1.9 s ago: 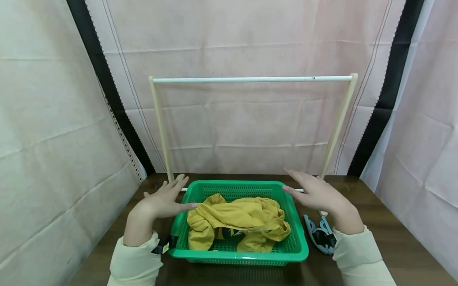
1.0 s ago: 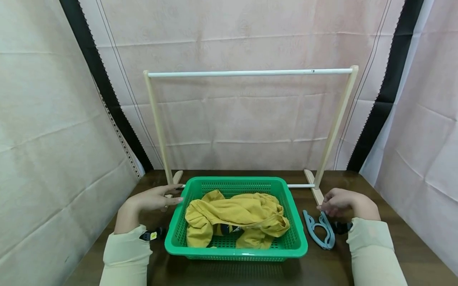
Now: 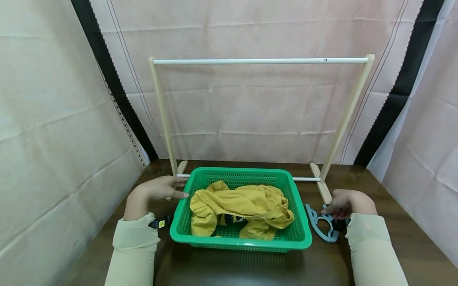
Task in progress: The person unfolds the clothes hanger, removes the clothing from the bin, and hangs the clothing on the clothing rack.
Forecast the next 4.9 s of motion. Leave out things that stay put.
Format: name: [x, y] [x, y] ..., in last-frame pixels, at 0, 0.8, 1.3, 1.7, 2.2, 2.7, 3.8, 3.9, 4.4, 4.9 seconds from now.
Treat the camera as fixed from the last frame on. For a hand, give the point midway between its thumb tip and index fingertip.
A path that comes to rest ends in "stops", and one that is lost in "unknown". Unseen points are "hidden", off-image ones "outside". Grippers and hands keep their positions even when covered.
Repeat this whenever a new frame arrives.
light blue folding clothes hanger: [323, 227] [322, 223] [318, 210] [317, 199] [314, 175] [305, 170] [274, 165] [270, 165] [264, 166] [257, 175]
left hand: [188, 187] [188, 185] [188, 185] [188, 186] [189, 185] [189, 185] [188, 186] [188, 185] [206, 167] [249, 165]
right hand: [325, 214] [324, 206] [322, 195] [325, 185] [325, 164] [315, 159] [286, 151] [282, 151] [276, 152] [268, 160]

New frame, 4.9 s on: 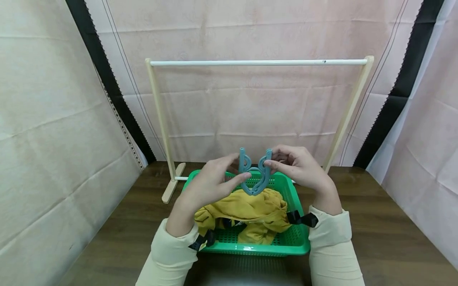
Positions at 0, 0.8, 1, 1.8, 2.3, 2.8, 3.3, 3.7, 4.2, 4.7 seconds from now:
light blue folding clothes hanger: [255, 179] [250, 177] [251, 177] [249, 181] [249, 181] [248, 182] [247, 181] [246, 180] [244, 179] [241, 177]
left hand: [246, 168] [234, 155] [236, 157] [240, 169] [240, 169] [239, 169] [235, 166] [233, 164] [229, 162] [224, 158]
right hand: [266, 163] [262, 162] [262, 162] [259, 170] [259, 170] [257, 171] [260, 169] [262, 168] [264, 169] [267, 175]

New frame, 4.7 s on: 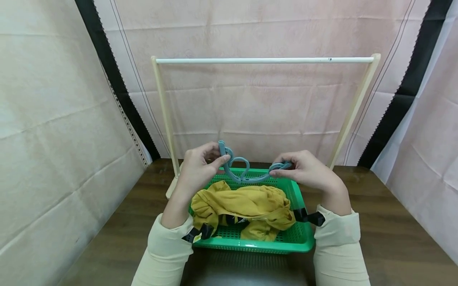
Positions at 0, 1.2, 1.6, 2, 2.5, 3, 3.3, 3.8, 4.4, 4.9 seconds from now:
light blue folding clothes hanger: [245, 174] [245, 174] [245, 174] [247, 174] [252, 173] [252, 172] [253, 171] [257, 170] [262, 169] [261, 167]
left hand: [228, 155] [228, 155] [228, 153] [229, 154] [229, 154] [229, 153] [229, 153] [228, 157] [226, 165] [228, 181]
right hand: [270, 173] [261, 185] [261, 186] [259, 188] [259, 188] [260, 186] [262, 184] [265, 181] [269, 179] [268, 178]

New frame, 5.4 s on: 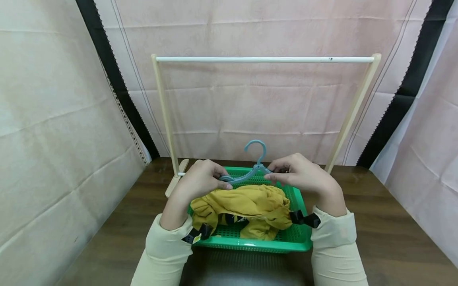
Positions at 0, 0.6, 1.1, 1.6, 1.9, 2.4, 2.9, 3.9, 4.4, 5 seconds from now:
left hand: [230, 185] [230, 186] [230, 186] [230, 187] [230, 185] [227, 178] [227, 173] [222, 167] [221, 166] [219, 162]

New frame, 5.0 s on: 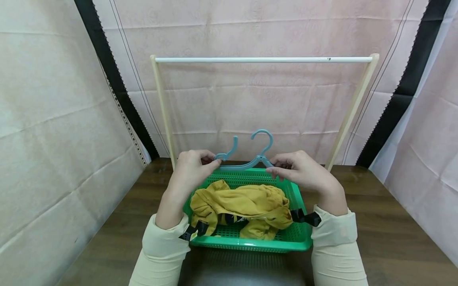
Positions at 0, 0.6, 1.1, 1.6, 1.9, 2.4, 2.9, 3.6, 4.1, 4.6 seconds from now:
light blue folding clothes hanger: [260, 158] [261, 158] [262, 157] [263, 159] [258, 169] [254, 173] [254, 171] [259, 166] [261, 165] [266, 161]
left hand: [218, 162] [212, 159] [209, 157] [200, 143] [228, 162] [238, 184] [237, 187] [235, 187] [234, 186] [229, 189]
right hand: [268, 172] [269, 172] [271, 171] [273, 173] [266, 179] [263, 183] [263, 181] [267, 178] [268, 176] [273, 172]

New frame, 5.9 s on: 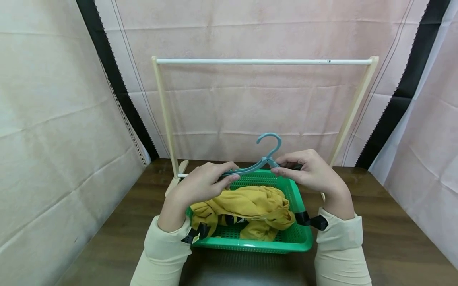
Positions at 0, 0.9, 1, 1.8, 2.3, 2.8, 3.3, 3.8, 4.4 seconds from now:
light blue folding clothes hanger: [267, 160] [255, 161] [256, 162] [250, 159] [250, 159] [247, 160] stops
left hand: [237, 178] [235, 181] [235, 181] [231, 178] [231, 177] [231, 179] [232, 180] [229, 180] [227, 180]

